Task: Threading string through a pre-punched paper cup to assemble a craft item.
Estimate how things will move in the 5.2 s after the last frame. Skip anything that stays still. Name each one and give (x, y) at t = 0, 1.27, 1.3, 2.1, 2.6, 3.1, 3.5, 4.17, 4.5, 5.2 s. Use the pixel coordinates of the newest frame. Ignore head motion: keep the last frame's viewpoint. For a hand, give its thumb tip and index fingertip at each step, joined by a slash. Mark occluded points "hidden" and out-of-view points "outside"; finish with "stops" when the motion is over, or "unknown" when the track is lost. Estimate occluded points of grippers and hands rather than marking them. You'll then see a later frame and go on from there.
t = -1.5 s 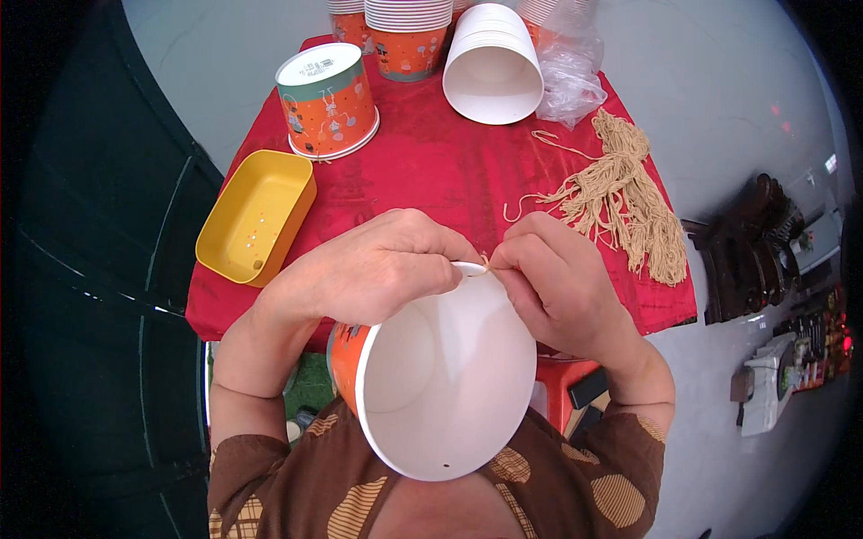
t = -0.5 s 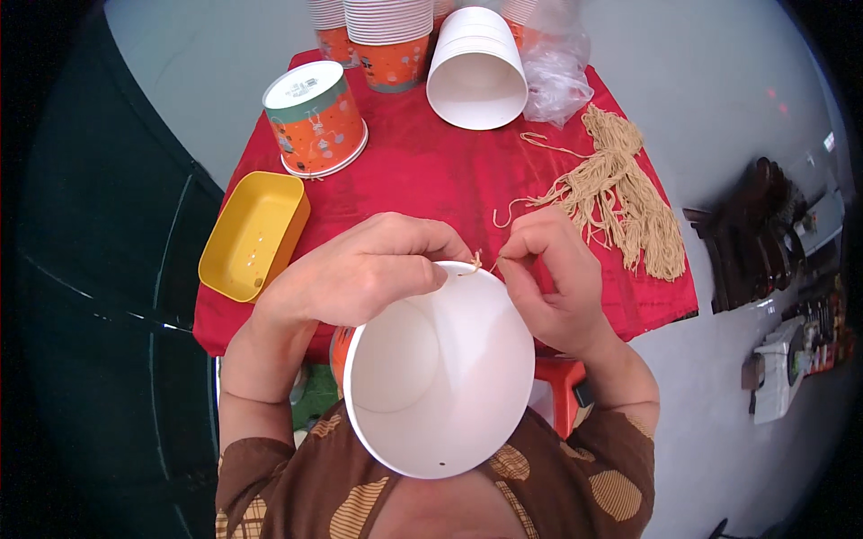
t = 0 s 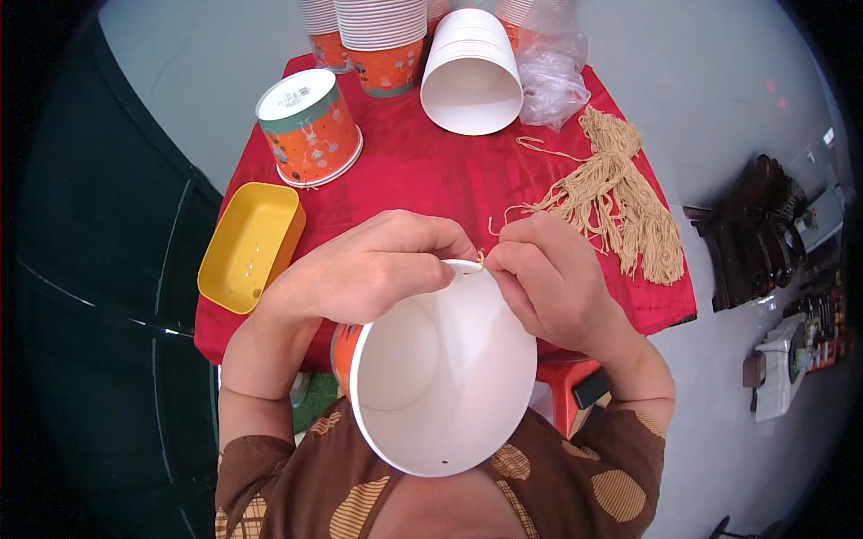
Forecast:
orange printed paper cup: (436, 367) (434, 349) (434, 349) (433, 352) (434, 352) (433, 351) (434, 349) (435, 349) (436, 348) (415, 236)
single piece of beige string: (481, 263) (482, 250) (482, 250) (486, 249) (483, 255) (492, 250) (484, 252) (492, 247) (487, 253) (505, 167)
left hand: (444, 272)/(466, 273) (448, 256)/(470, 259) (448, 256)/(470, 259) (444, 259)/(471, 256) (449, 261)/(476, 259) (447, 263)/(474, 260) (446, 264)/(475, 260) (450, 256)/(470, 261) (451, 258)/(468, 263) (412, 110)/(418, 119)
right hand: (495, 272)/(505, 259) (503, 259)/(505, 241) (504, 259)/(505, 242) (503, 251)/(510, 240) (504, 259)/(504, 245) (510, 253)/(511, 238) (498, 251)/(504, 241) (504, 251)/(500, 235) (506, 253)/(505, 241) (496, 181)/(508, 197)

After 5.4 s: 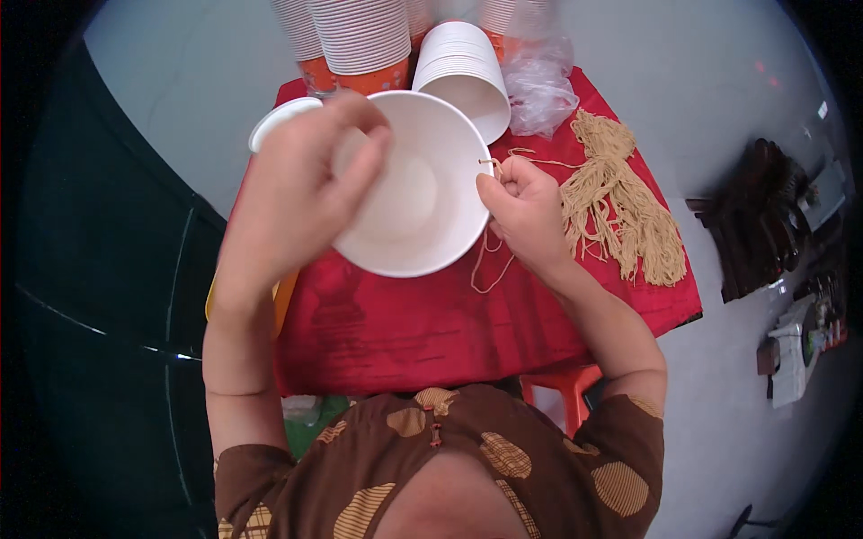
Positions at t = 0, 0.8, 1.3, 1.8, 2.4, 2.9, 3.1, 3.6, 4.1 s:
orange printed paper cup: (409, 185) (366, 178) (384, 173) (386, 168) (383, 159) (387, 152) (389, 160) (401, 165) (405, 164)
single piece of beige string: (485, 248) (441, 224) (439, 260) (424, 243) (426, 223) (455, 262) (460, 257) (447, 258) (470, 241)
left hand: (381, 139)/(379, 132) (425, 206)/(416, 189) (415, 237)/(420, 207) (425, 228)/(416, 214) (413, 219)/(408, 203) (409, 212)/(403, 195) (419, 220)/(408, 202) (442, 239)/(436, 230) (435, 233)/(434, 235)
right hand: (479, 180)/(490, 195) (428, 221)/(440, 212) (436, 234)/(441, 235) (425, 258)/(424, 252) (444, 240)/(437, 229) (463, 218)/(455, 214) (463, 209)/(455, 207) (450, 213)/(441, 207) (489, 185)/(486, 187)

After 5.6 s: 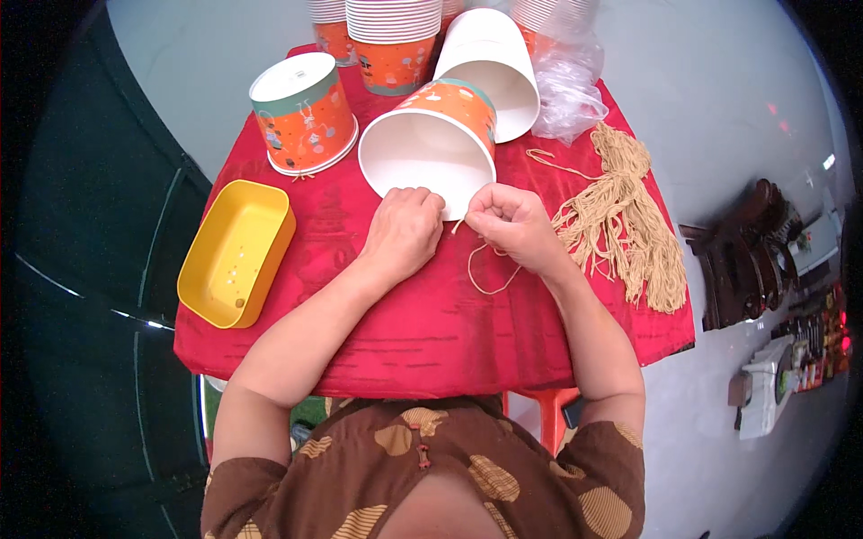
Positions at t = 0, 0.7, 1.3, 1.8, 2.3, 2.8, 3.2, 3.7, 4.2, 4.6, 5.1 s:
orange printed paper cup: (429, 146) (417, 142) (437, 154) (438, 154) (440, 156) (423, 152) (412, 157) (387, 182) (390, 179) (396, 177) (401, 174)
left hand: (440, 224)/(433, 211) (433, 217)/(427, 215) (438, 233)/(432, 232) (440, 236)/(434, 236) (442, 239)/(436, 236) (450, 235)/(445, 230) (462, 236)/(457, 233) (442, 219)/(439, 200) (440, 218)/(440, 205) (440, 217)/(436, 213) (443, 216)/(438, 219)
right hand: (469, 218)/(469, 221) (490, 202)/(499, 200) (478, 219)/(488, 222) (474, 218)/(487, 225) (470, 219)/(482, 223) (464, 219)/(470, 208) (473, 212)/(482, 211) (460, 215)/(459, 219) (457, 221)/(459, 223) (462, 216)/(471, 216) outside/(499, 466)

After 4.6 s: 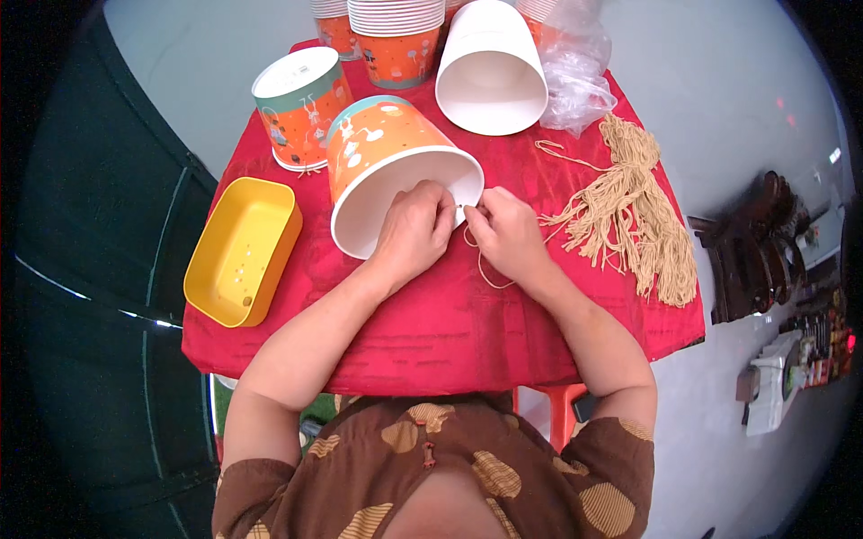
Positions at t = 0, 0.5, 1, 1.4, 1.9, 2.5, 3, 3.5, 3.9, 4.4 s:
single piece of beige string: (480, 264) (483, 260) (479, 260) (477, 257) (479, 259) (480, 269) (480, 270) (480, 269) (442, 318) (444, 320)
left hand: (447, 210)/(443, 206) (450, 210)/(445, 212) (443, 214)/(437, 219) (444, 215)/(439, 220) (438, 211)/(431, 215) (451, 223)/(445, 228) (457, 220)/(454, 227) (453, 237)/(455, 229) stops
right hand: (469, 209)/(479, 209) outside/(510, 467) outside/(490, 469) (488, 215)/(508, 218) (474, 215)/(464, 222) (459, 214)/(472, 230) (462, 213)/(462, 230) (477, 247)/(483, 256) (461, 241)/(471, 247) (471, 230)/(462, 218)

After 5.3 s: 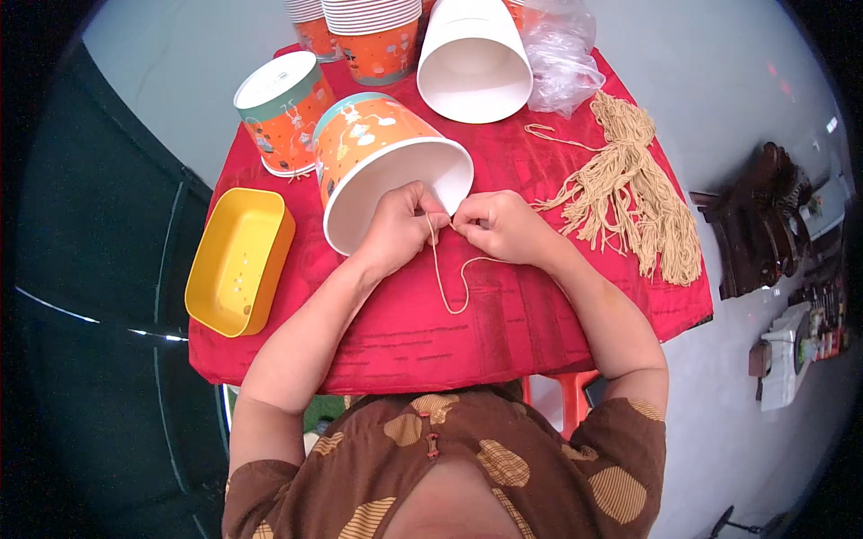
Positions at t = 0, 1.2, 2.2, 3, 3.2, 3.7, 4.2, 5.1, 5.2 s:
left hand: (447, 216)/(438, 217) (445, 217)/(442, 213) (440, 210)/(434, 202) (448, 210)/(432, 203) (443, 217)/(429, 207) (432, 213)/(425, 208) (428, 213)/(421, 214) (430, 213)/(421, 217) (438, 217)/(426, 222)
right hand: (463, 229)/(461, 227) (463, 217)/(456, 205) (457, 216)/(458, 210) (458, 209)/(451, 202) (455, 212)/(456, 208) (458, 223)/(462, 218) (465, 222)/(466, 220) stops

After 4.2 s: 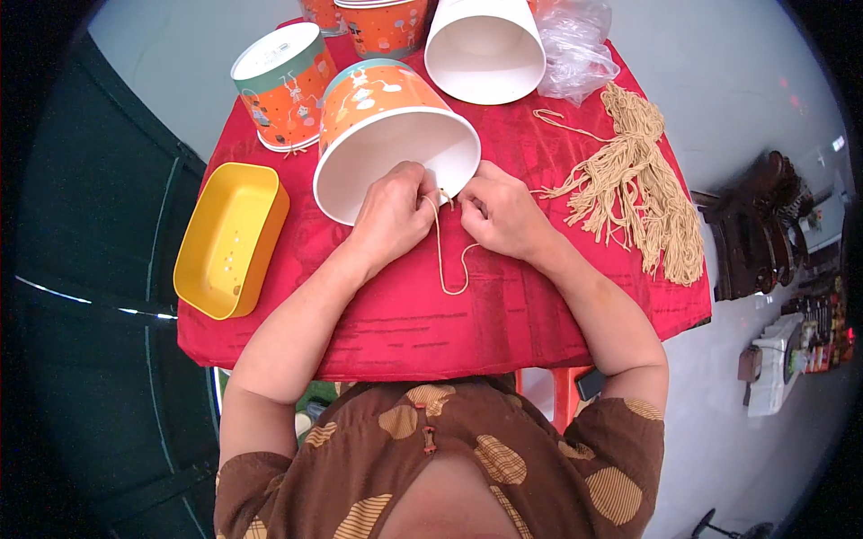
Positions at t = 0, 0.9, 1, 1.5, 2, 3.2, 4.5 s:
single piece of beige string: (452, 291) (450, 286) (450, 286) (449, 278) (453, 276) (453, 275) (463, 255)
left hand: (429, 195)/(422, 195) (431, 194)/(422, 198) (440, 199)/(427, 204) (450, 186)/(444, 200) (443, 177)/(438, 192) (432, 205)/(433, 198) (428, 195)/(428, 200)
right hand: (467, 205)/(469, 203) (463, 208)/(467, 210) (463, 208)/(466, 209) (463, 208)/(461, 207) (459, 205)/(460, 201) (452, 201)/(456, 202) (481, 182)/(486, 170)

